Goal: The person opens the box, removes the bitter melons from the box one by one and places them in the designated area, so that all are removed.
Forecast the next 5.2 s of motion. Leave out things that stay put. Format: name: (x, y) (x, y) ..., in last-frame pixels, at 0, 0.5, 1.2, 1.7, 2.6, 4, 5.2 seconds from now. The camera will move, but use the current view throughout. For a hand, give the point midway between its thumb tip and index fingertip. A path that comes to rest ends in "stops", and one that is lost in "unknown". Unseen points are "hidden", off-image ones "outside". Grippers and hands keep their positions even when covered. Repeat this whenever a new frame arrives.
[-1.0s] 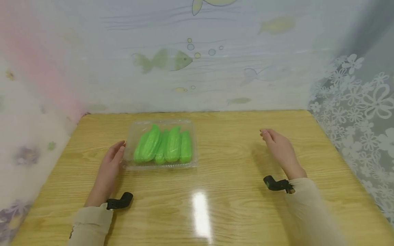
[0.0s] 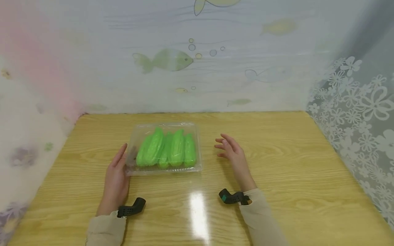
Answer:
left hand: (125, 149) (126, 150) (127, 150) (126, 149) (132, 156) (133, 156) (137, 155)
right hand: (221, 138) (201, 145) (200, 146) (199, 152) (199, 151) (199, 152) (198, 156)

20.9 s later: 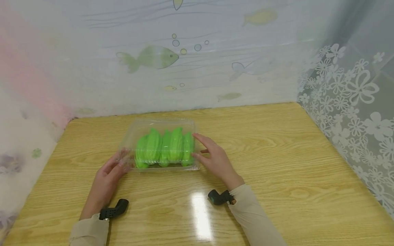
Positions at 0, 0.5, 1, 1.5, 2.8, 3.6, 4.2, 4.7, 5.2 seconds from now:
right hand: (191, 144) (190, 145) (191, 145) (191, 137) (193, 117) (193, 121) (193, 119) (194, 121) (194, 124)

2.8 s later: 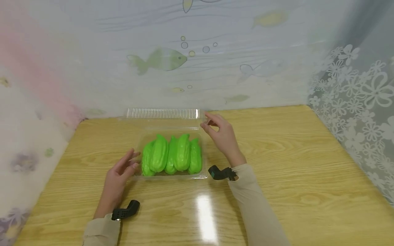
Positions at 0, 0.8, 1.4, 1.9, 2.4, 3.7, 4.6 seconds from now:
right hand: (200, 119) (201, 123) (200, 121) (201, 123) (201, 126) stops

